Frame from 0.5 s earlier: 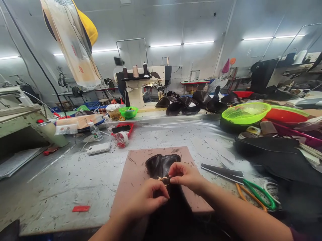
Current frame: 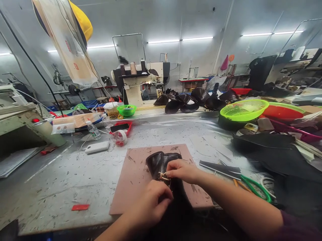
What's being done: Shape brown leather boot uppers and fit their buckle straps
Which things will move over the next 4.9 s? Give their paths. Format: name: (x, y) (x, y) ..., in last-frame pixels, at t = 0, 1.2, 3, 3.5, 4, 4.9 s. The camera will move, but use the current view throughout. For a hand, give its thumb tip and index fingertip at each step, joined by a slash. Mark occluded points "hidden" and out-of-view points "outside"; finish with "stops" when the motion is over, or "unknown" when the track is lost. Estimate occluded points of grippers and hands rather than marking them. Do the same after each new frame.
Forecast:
brown leather boot upper with gold buckle: (166, 177) (167, 176) (191, 82) hidden hidden hidden
brown leather boot upper with gold buckle: hidden hidden hidden outside outside (139, 167)
right hand: (166, 175)/(169, 178) (168, 174)/(172, 176) (181, 111)/(185, 103) unknown

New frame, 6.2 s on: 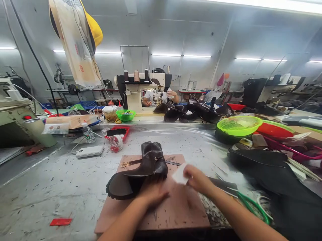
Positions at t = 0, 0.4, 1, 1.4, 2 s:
white paper piece: (180, 174) (181, 188) (179, 200) (179, 207) (143, 187)
left hand: (167, 193)/(164, 175) (177, 205)/(164, 173) (180, 221)/(168, 179) (180, 221)/(169, 180) (172, 206)/(164, 184)
right hand: (188, 180)/(186, 177) (193, 183)/(195, 171) (184, 190)/(179, 182) (185, 201)/(179, 190) (155, 182)/(151, 178)

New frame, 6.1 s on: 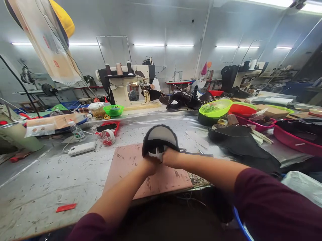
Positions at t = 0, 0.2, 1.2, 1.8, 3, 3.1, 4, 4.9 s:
brown leather boot upper with gold buckle: (160, 141) (140, 149) (142, 140) (153, 157) (155, 151) (155, 151) (151, 161) (152, 165)
left hand: (157, 165)/(158, 167) (148, 153)/(154, 160) (139, 148)/(149, 145) (149, 161)/(152, 157) (163, 164)/(159, 171) unknown
right hand: (166, 163)/(166, 168) (147, 166)/(148, 169) (161, 146)/(154, 135) (180, 141)/(176, 136) (162, 169)/(163, 171) (163, 169)/(163, 170) (183, 191)/(186, 197) (139, 184)/(143, 185)

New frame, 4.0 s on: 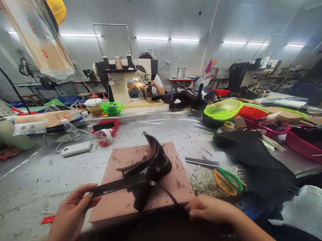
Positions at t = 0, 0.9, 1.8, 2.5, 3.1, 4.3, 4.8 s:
brown leather boot upper with gold buckle: (150, 171) (151, 176) (153, 176) (154, 178) (157, 177) hidden hidden
black fabric lining piece: (257, 159) (257, 159) (257, 159) (257, 159) (257, 159) (254, 150) (248, 140)
left hand: (100, 193)/(95, 185) (118, 212)/(129, 195) (135, 216)/(132, 218) (150, 205)/(150, 205) (163, 193)/(163, 188) unknown
right hand: (187, 210)/(189, 217) (135, 199)/(139, 201) (143, 199)/(149, 199) (158, 187)/(162, 191) (174, 171)/(177, 166) (286, 169)/(292, 174) unknown

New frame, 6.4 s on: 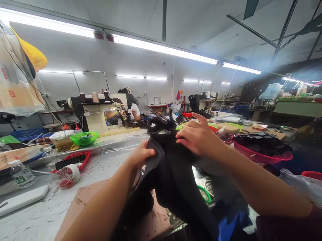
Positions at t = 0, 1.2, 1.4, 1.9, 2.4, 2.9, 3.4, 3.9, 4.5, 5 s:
brown leather boot upper with gold buckle: (138, 208) (130, 206) (127, 202) (114, 211) (112, 213) (110, 215) (83, 216) (126, 204) (121, 203) (116, 206)
black fabric lining piece: (174, 171) (171, 181) (160, 188) (139, 182) (111, 198) outside (15, 211) (117, 180) (108, 179) (98, 185)
left hand: (160, 152)/(163, 146) (112, 215)/(113, 223) (131, 209)/(136, 209) (129, 218)/(129, 224) unknown
right hand: (178, 141)/(177, 142) (165, 170)/(163, 170) (156, 183)/(155, 186) (125, 186)/(125, 184) (131, 189)/(123, 181) outside (97, 224)/(111, 213) (146, 206)/(145, 210) (132, 199)/(138, 198) (130, 191)/(133, 195)

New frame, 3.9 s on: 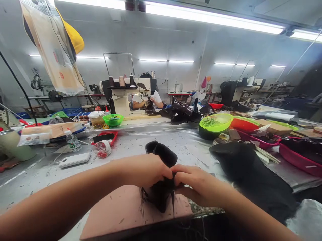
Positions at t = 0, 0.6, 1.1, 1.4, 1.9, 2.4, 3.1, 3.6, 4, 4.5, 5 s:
brown leather boot upper with gold buckle: (160, 182) (155, 180) (152, 183) (152, 182) (152, 184) (152, 182) (160, 182) (169, 187) (169, 185) (157, 203) (155, 205)
black fabric lining piece: (164, 161) (157, 157) (155, 158) (154, 157) (151, 159) (150, 156) (157, 156) (176, 163) (178, 171) (180, 177) (181, 182)
left hand: (156, 176)/(160, 187) (149, 170)/(151, 177) (150, 182)/(148, 177) (153, 178)/(146, 178) (147, 175)/(139, 182) (150, 170)/(141, 174) (155, 165)/(155, 169) (174, 170)/(174, 162) (174, 177)/(169, 170) (171, 188)/(167, 181) (171, 181)/(165, 181)
right hand: (178, 189)/(178, 193) (164, 179)/(169, 179) (162, 171)/(165, 176) (161, 170)/(165, 176) (158, 174)/(157, 173) (160, 173)/(156, 172) (160, 169)/(165, 164) (185, 183)/(187, 170) (193, 180)/(201, 179) (201, 185)/(204, 189) (197, 193)/(185, 189)

